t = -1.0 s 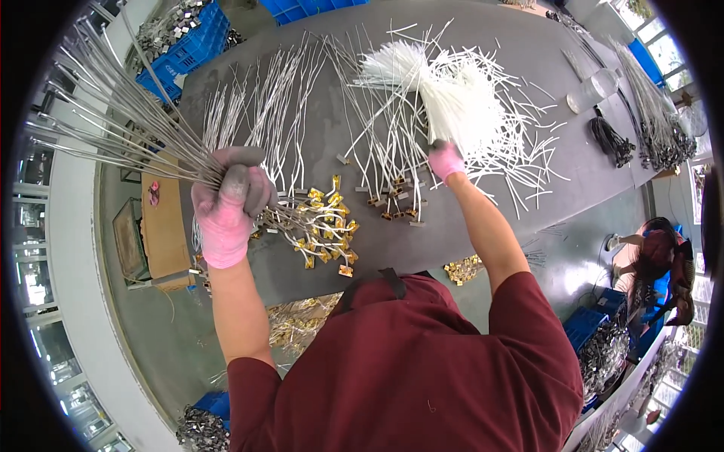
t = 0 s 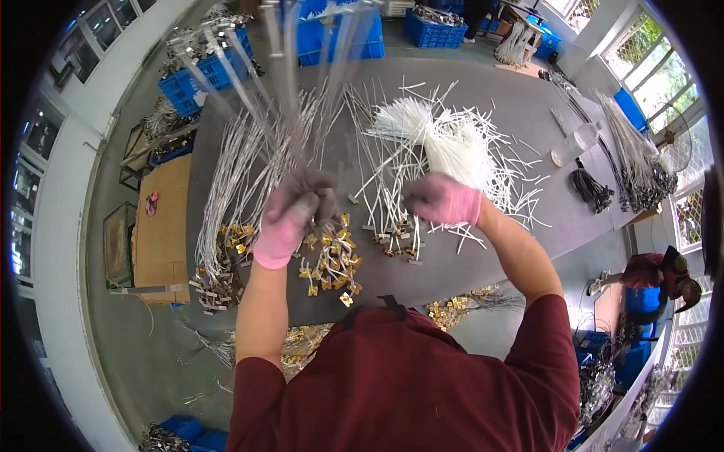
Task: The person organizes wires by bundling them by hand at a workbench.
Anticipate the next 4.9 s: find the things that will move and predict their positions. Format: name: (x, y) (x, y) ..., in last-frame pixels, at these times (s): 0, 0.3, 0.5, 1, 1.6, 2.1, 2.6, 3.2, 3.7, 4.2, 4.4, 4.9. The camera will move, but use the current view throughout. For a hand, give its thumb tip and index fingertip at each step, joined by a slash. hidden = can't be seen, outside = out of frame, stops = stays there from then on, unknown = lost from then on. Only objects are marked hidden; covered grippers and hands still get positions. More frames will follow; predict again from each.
bundle of metal wires with brass ends: (301, 169) (335, 173) (313, 175) (348, 259) (349, 206) (335, 177) (319, 207) (304, 212) (298, 238) (308, 245) (296, 249) (302, 244)
white tie strip: hidden (258, 159) (342, 180) (341, 269) (314, 253) (300, 263) (296, 228) (286, 231) (295, 240) (302, 255) (288, 256) (289, 262)
left hand: (315, 200)/(330, 182) (345, 207)/(351, 193) (328, 199)/(333, 173) (371, 241)/(379, 221) (325, 216)/(327, 211) (331, 245)/(316, 222) (313, 226)/(302, 211) (299, 226)/(291, 215) (287, 250)/(277, 258) (264, 259)/(286, 261) (296, 275)/(287, 260) (301, 268)/(288, 260)
right hand: (412, 203)/(411, 202) (369, 159)/(369, 158) (434, 209)/(439, 206) (325, 224)/(326, 201) (345, 296)/(345, 291) (311, 256)/(282, 242) (332, 236)/(312, 208) (312, 217)/(307, 212) (320, 240)/(315, 235) (346, 259)/(335, 263) (340, 280)/(331, 274) (333, 272)/(301, 269)

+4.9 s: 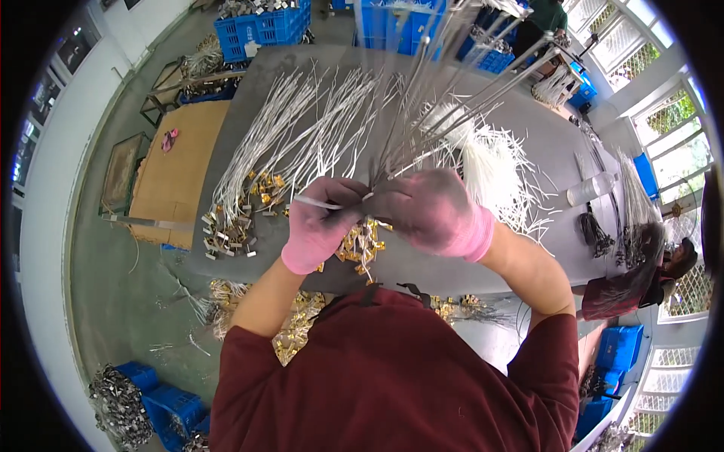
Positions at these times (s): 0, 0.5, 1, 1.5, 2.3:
bundle of metal wires with brass ends: (376, 186) (376, 159) (370, 180) (369, 187) (365, 187)
white tie strip: (356, 201) (354, 187) (366, 184) (360, 192) (365, 186)
left hand: (364, 211)/(353, 200) (359, 185)/(351, 177) (340, 196)/(331, 196) (349, 209)/(342, 200) (380, 208)/(369, 162)
right hand: (399, 221)/(373, 208) (389, 186)/(368, 172) (413, 183)/(402, 177) (363, 269)/(357, 259) (373, 258)/(367, 250)

